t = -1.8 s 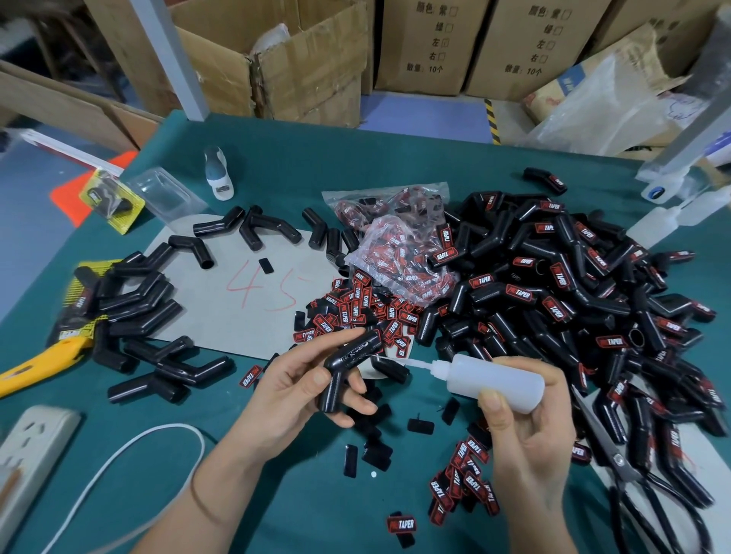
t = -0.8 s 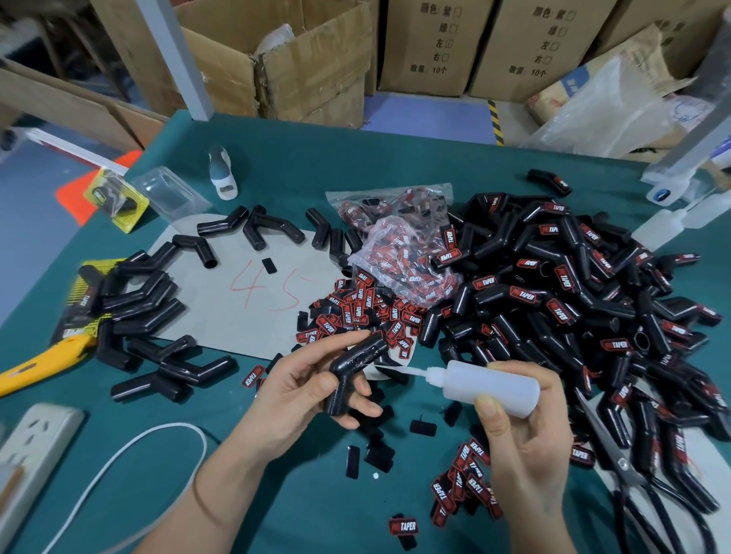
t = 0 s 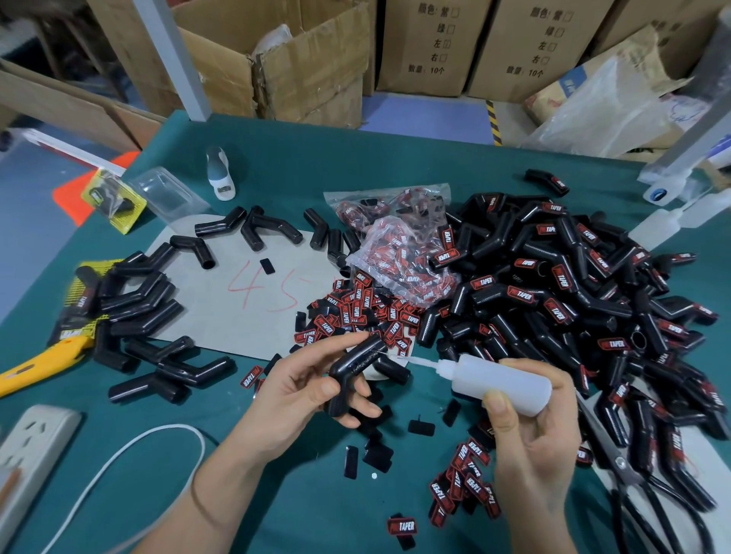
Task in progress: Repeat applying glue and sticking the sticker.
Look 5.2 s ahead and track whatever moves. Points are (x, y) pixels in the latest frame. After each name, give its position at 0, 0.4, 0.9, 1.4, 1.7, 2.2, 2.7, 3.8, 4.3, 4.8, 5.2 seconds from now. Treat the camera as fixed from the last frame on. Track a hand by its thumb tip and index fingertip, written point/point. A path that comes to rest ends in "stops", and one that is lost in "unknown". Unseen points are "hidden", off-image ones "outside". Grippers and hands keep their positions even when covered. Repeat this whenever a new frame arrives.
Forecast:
black angled plastic tube: (348, 367) (349, 367) (348, 366) (336, 350) (331, 344) (338, 334) (338, 331) (327, 346) (349, 368) (355, 371) (357, 373)
white glue squeeze bottle: (498, 384) (502, 384) (501, 384) (503, 373) (435, 377) (431, 376) stops
red and black TAPER sticker: (377, 460) (377, 460) (377, 460) (377, 460) (377, 460) (377, 460) (374, 461) (372, 396) (374, 412) (371, 403) (370, 405)
left hand: (342, 367)/(360, 326) (341, 368)/(359, 326) (342, 368)/(361, 326) (331, 356)/(342, 311) (336, 352)/(335, 301) (336, 350)/(343, 316) (330, 346)/(332, 316) (324, 339)/(322, 310) (341, 365)/(356, 332) (352, 376)/(364, 340) (356, 379)/(366, 342)
right hand: (493, 391)/(511, 364) (489, 388)/(517, 365) (497, 393)/(519, 364) (492, 379)/(518, 358) (426, 388)/(430, 362) (436, 389)/(451, 357) (368, 459)/(364, 434) (381, 388)/(379, 358) (375, 408)/(382, 401) (373, 404)/(380, 392) (367, 400)/(387, 397)

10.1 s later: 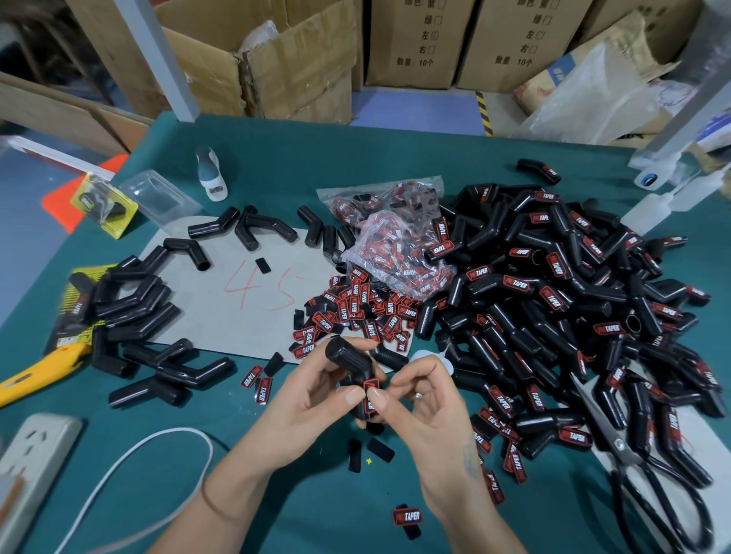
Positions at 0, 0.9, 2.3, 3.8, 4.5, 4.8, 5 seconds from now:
black angled plastic tube: (358, 366) (336, 350) (352, 369) (352, 368) (354, 371) stops
red and black TAPER sticker: (371, 396) (356, 372) (375, 377) (375, 375) (378, 380) stops
left hand: (362, 378)/(369, 337) (346, 358)/(345, 323) (364, 377)/(366, 358) (365, 377)/(366, 360) stops
right hand: (372, 394)/(391, 387) (384, 389)/(392, 383) (371, 388)/(373, 378) (374, 389)/(373, 386) (375, 389)/(372, 385) stops

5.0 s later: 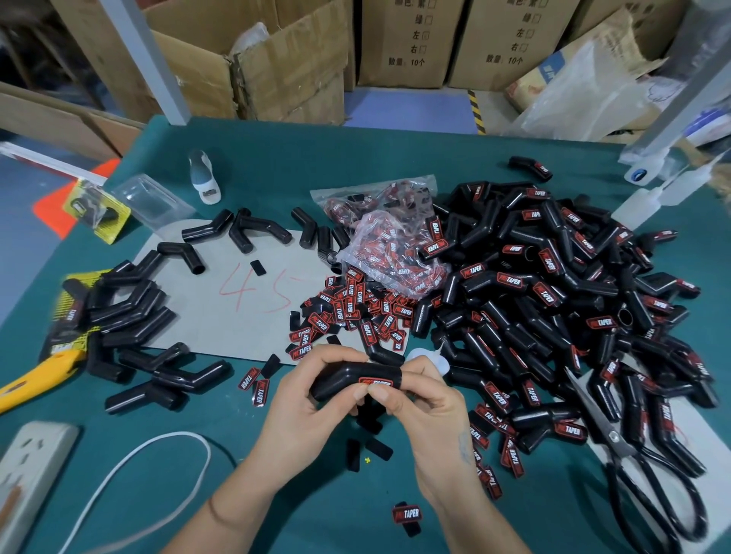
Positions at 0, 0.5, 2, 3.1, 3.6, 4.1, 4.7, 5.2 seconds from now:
right hand: (370, 384)/(366, 378) (368, 388)/(366, 377) (371, 384)/(365, 385) (383, 370)/(370, 394) (387, 371)/(388, 415) (382, 375)/(382, 416) (382, 376)/(381, 414) (383, 377)/(388, 418)

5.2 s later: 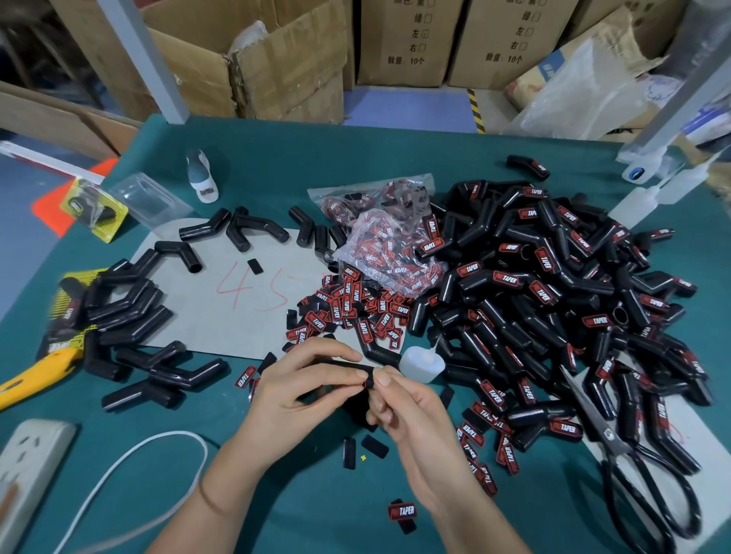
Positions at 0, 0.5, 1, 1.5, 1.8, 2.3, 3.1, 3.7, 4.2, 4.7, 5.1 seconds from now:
left hand: (356, 379)/(364, 367) (357, 379)/(363, 370) (355, 379)/(360, 371) (351, 378)/(362, 371) (349, 378)/(360, 373) (352, 381)/(359, 375) (354, 380)/(359, 372) (355, 380)/(361, 351) (351, 371)/(357, 369) (363, 385)/(368, 368) (363, 384)/(368, 366)
right hand: (378, 376)/(383, 417) (378, 376)/(383, 420) (376, 375)/(381, 417) (360, 386)/(351, 384) (365, 381)/(351, 381) (369, 381)/(361, 406) (371, 376)/(374, 422) (381, 372)/(380, 426) (383, 370)/(380, 430) (380, 369)/(360, 413) (378, 372)/(360, 417)

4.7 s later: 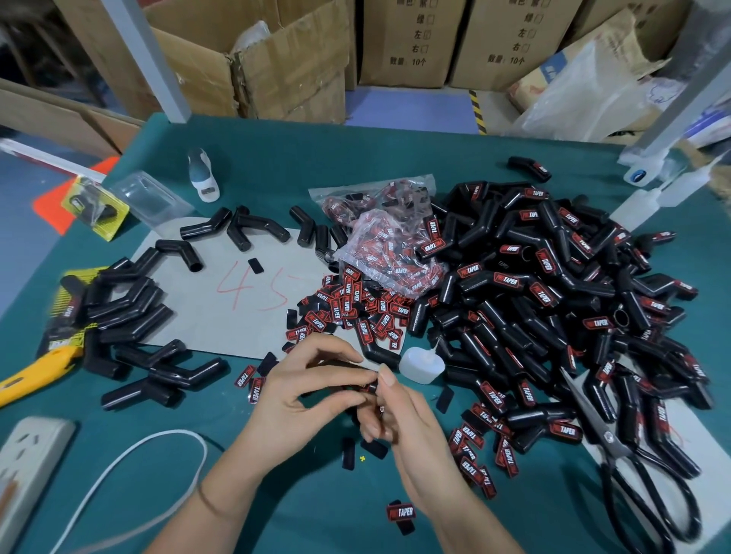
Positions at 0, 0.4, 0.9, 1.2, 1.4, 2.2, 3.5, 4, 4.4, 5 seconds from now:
black angled plastic tube: (345, 372) (342, 368) (346, 382) (333, 397) (340, 401) (344, 401) (350, 384) (350, 382) (340, 382) (339, 384)
red and black TAPER sticker: (365, 385) (364, 388) (362, 391) (353, 401) (348, 408) (348, 406) (355, 392) (348, 391) (352, 388) (358, 384)
left hand: (362, 385)/(367, 368) (362, 383)/(367, 366) (339, 382)/(367, 358) (347, 392)/(373, 374) (345, 390)/(374, 379) (348, 390)/(379, 378) (348, 382)/(377, 356) (344, 377)/(377, 360) (359, 375)/(367, 363) (354, 376)/(366, 363)
right hand: (380, 369)/(359, 413) (377, 372)/(359, 417) (346, 395)/(341, 399) (336, 402)/(322, 417) (340, 405)/(327, 423) (338, 402)/(318, 415) (358, 380)/(349, 419) (358, 386)/(349, 416) (377, 367)/(355, 430) (376, 365)/(343, 411)

